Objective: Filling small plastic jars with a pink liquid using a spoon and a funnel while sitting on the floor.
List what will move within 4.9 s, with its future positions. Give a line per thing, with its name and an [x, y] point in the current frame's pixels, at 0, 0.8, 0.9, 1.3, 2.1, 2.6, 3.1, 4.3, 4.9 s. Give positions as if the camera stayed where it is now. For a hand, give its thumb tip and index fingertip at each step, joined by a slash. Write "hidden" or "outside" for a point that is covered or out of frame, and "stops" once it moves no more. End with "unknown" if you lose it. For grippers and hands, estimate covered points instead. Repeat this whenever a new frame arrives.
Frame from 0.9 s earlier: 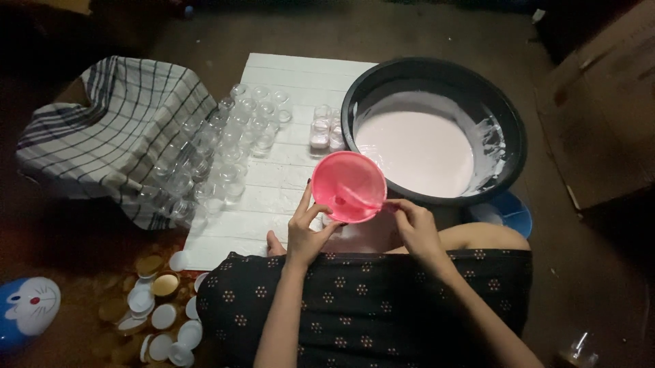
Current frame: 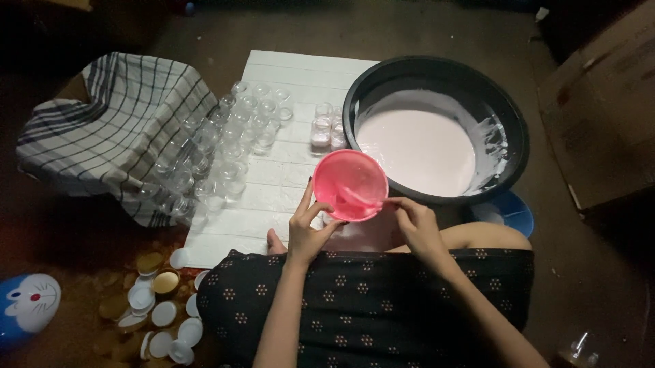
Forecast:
pink plastic spoon: [363, 201] [377, 187] [369, 197] [354, 195] [355, 190] [359, 199] [372, 185] [367, 189] [374, 176]
right hand: [400, 212]/[385, 204] [410, 202]/[393, 194] [402, 208]/[387, 198] [385, 217]/[369, 199] [383, 218]/[372, 199] [387, 225]/[375, 209] [407, 207]/[393, 189] [395, 213]/[394, 197] [397, 203]/[399, 196]

